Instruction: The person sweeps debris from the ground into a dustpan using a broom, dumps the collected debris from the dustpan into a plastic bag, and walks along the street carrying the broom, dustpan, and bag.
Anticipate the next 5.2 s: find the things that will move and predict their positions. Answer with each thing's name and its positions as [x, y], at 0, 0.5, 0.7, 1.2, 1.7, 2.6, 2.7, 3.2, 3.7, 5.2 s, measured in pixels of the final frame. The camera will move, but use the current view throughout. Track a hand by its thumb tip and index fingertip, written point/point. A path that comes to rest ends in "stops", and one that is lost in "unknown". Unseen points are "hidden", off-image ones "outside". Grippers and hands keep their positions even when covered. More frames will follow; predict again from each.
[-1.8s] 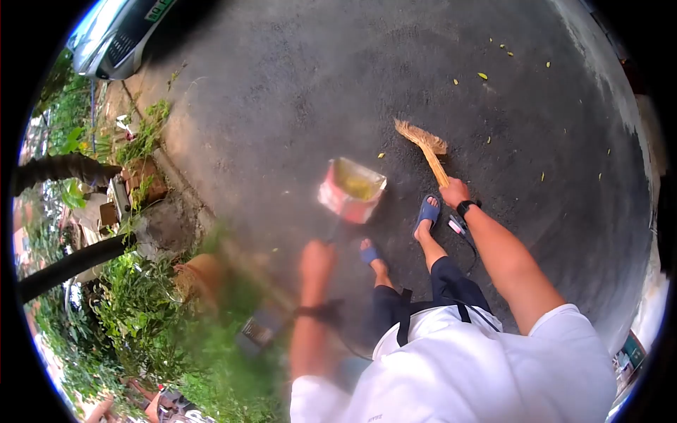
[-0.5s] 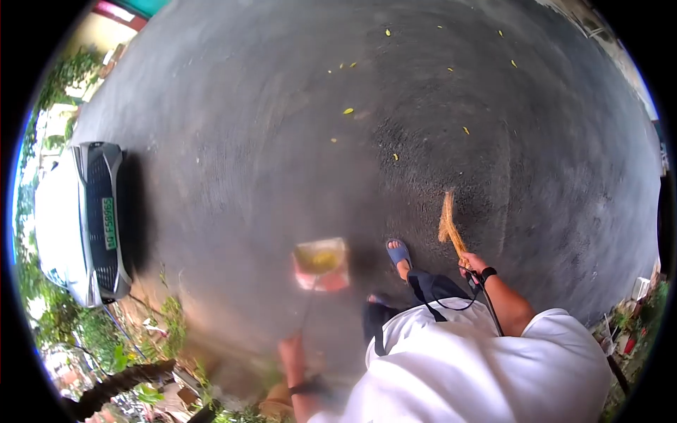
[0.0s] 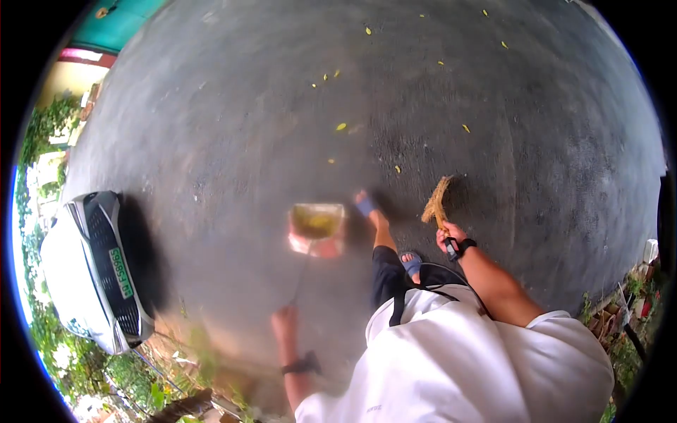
straw broom: [438, 203] [337, 121] [338, 107] [330, 123] [323, 137] [317, 130] [307, 116] [323, 161] [401, 142] [500, 122]
red long-handled dustpan: [316, 231] [291, 171] [288, 163] [282, 155] [281, 158] [278, 165] [277, 164] [273, 164] [327, 131] [467, 65]
left hand: [293, 307]/[291, 316] [268, 233]/[266, 242] [265, 220]/[263, 231] [267, 215]/[263, 223] [266, 218]/[263, 226] [265, 220]/[264, 231] [265, 219]/[263, 230] [264, 219]/[261, 228] [281, 194]/[278, 201] [442, 66]/[429, 66]
right hand: [442, 220]/[439, 229] [361, 143]/[362, 151] [364, 132]/[368, 137] [355, 148]/[359, 141] [365, 153]/[365, 146] [357, 151]/[358, 141] [339, 136]/[342, 129] [369, 176]/[367, 167] [440, 181]/[439, 176] [518, 164]/[516, 165]

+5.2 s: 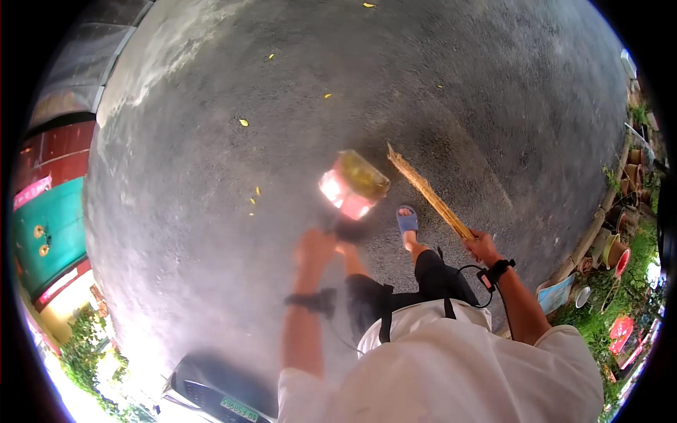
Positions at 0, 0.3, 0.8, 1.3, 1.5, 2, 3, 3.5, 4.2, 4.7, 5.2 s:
straw broom: [427, 191] [381, 192] [243, 208] [202, 199] [215, 238] [202, 223] [299, 85] [228, 74] [213, 99] [232, 84] [214, 129]
red long-handled dustpan: [353, 186] [306, 202] [213, 257] [203, 268] [199, 265] [205, 259] [203, 173] [190, 130] [185, 127] [178, 128] [189, 140]
left hand: [333, 236]/[322, 239] [283, 263]/[281, 267] [232, 316]/[237, 318] [219, 310]/[226, 315] [212, 306]/[220, 312] [217, 312]/[222, 317] [185, 252]/[187, 260] [166, 188]/[169, 199] [164, 177]/[166, 186] [159, 180]/[160, 189] [170, 198]/[171, 205]
right hand: [465, 242]/[465, 232] [429, 245]/[428, 244] [284, 233]/[288, 230] [220, 209]/[224, 210] [234, 239]/[238, 238] [218, 218]/[223, 217] [311, 96]/[306, 106] [247, 80]/[255, 84] [233, 99]/[241, 95] [251, 94]/[259, 92] [234, 135]/[238, 137]

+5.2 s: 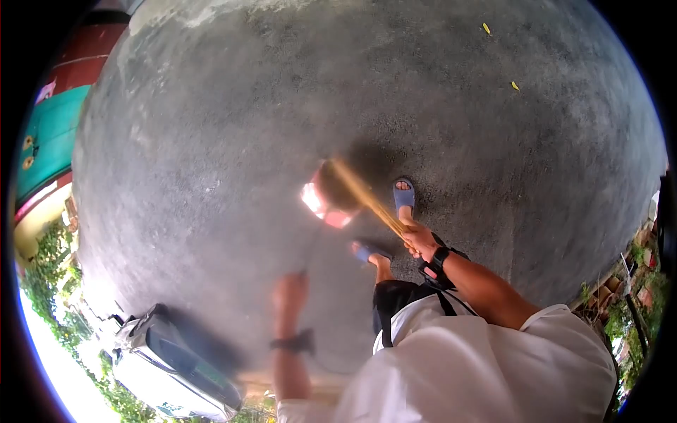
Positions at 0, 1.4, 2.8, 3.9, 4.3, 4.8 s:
straw broom: [365, 195] [548, 118] [552, 23] outside outside outside
red long-handled dustpan: [331, 197] [444, 17] outside outside outside outside
left hand: [305, 278]/[299, 281] [381, 37]/[360, 49] outside outside outside outside
right hand: [401, 234]/[400, 233] [545, 151]/[547, 156] [556, 37]/[553, 39] [564, 27]/[559, 29] outside outside

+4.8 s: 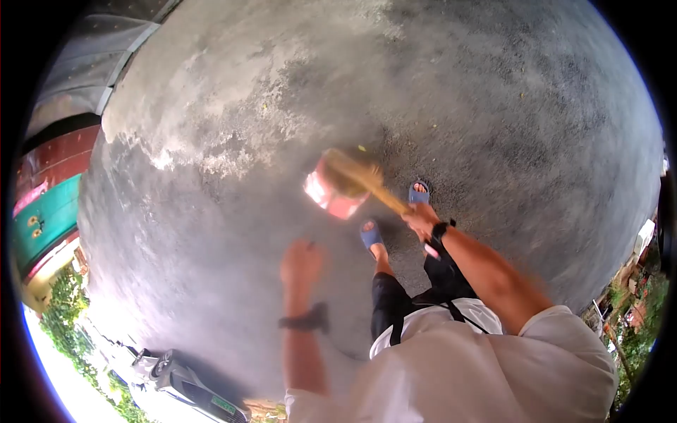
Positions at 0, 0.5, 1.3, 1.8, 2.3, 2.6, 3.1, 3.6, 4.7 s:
straw broom: [368, 180] [452, 132] [387, 179] [463, 136] [408, 205] [462, 174] [457, 194] [561, 160] [578, 87]
red long-handled dustpan: [336, 188] [369, 158] [347, 178] [353, 185] [366, 199] [383, 195] [416, 184] [487, 121] [577, 58]
left hand: [314, 246]/[307, 253] [334, 232]/[326, 241] [316, 255]/[310, 263] [322, 262]/[315, 267] [329, 259]/[320, 264] [340, 262]/[329, 266] [370, 242]/[354, 246] [429, 156]/[416, 164] [574, 53]/[568, 50]
right hand: [403, 216]/[405, 218] [478, 179]/[478, 176] [437, 227]/[435, 216] [477, 173]/[477, 175] [442, 260]/[440, 257] [466, 223]/[466, 220] [483, 245]/[479, 244] [559, 203]/[554, 200] [578, 103]/[577, 105]

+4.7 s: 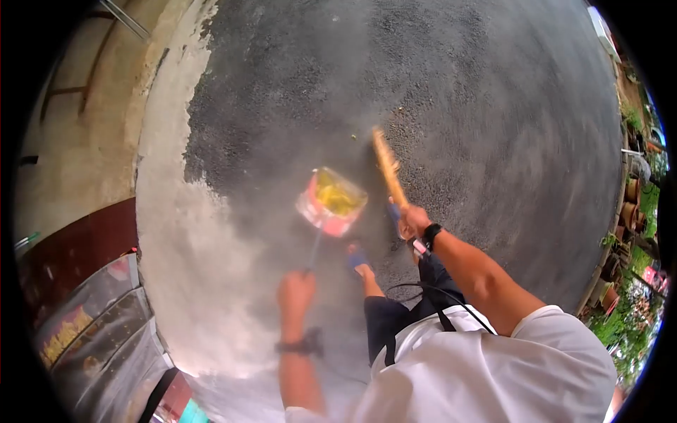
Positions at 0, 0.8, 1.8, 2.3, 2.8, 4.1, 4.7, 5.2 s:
straw broom: [388, 168] [361, 184] [376, 175] [444, 173] hidden [194, 341] [208, 385] [210, 398]
red long-handled dustpan: [332, 202] [322, 188] [328, 184] [323, 216] hidden [326, 406] [303, 412] outside
left hand: [310, 275]/[304, 280] [305, 264]/[300, 272] [306, 266]/[301, 275] [301, 296]/[297, 299] unknown
right hand: [401, 207]/[401, 216] [414, 210]/[412, 206] [435, 217]/[431, 208] [472, 221]/[474, 229] unknown

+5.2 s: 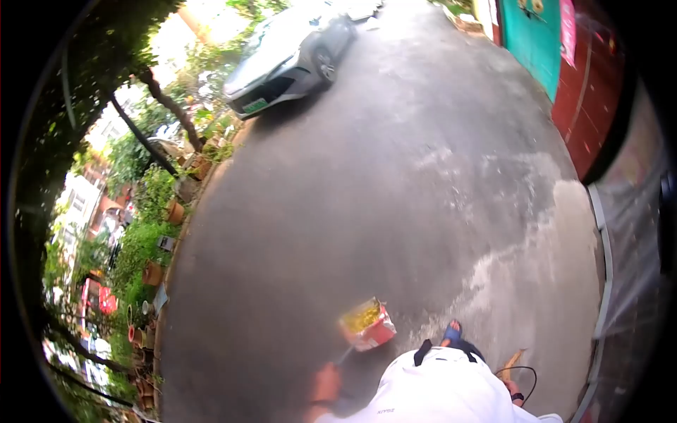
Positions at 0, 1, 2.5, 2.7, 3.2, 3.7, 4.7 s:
straw broom: [511, 364] [522, 213] hidden [491, 76] [478, 34] [473, 29] [467, 22]
red long-handled dustpan: [367, 325] [405, 154] [422, 46] [425, 45] [434, 44] [435, 27] [432, 22]
left hand: [331, 366]/[335, 373] [374, 163]/[380, 170] [410, 44]/[411, 46] [411, 42]/[415, 46] [420, 41]/[421, 44] [424, 26]/[425, 27] [424, 20]/[425, 20]
right hand: [505, 377]/[505, 381] [519, 222]/[520, 226] [487, 78]/[488, 81] [492, 76]/[493, 79] [483, 38]/[484, 39] [478, 38]/[478, 37] [468, 23]/[468, 23]

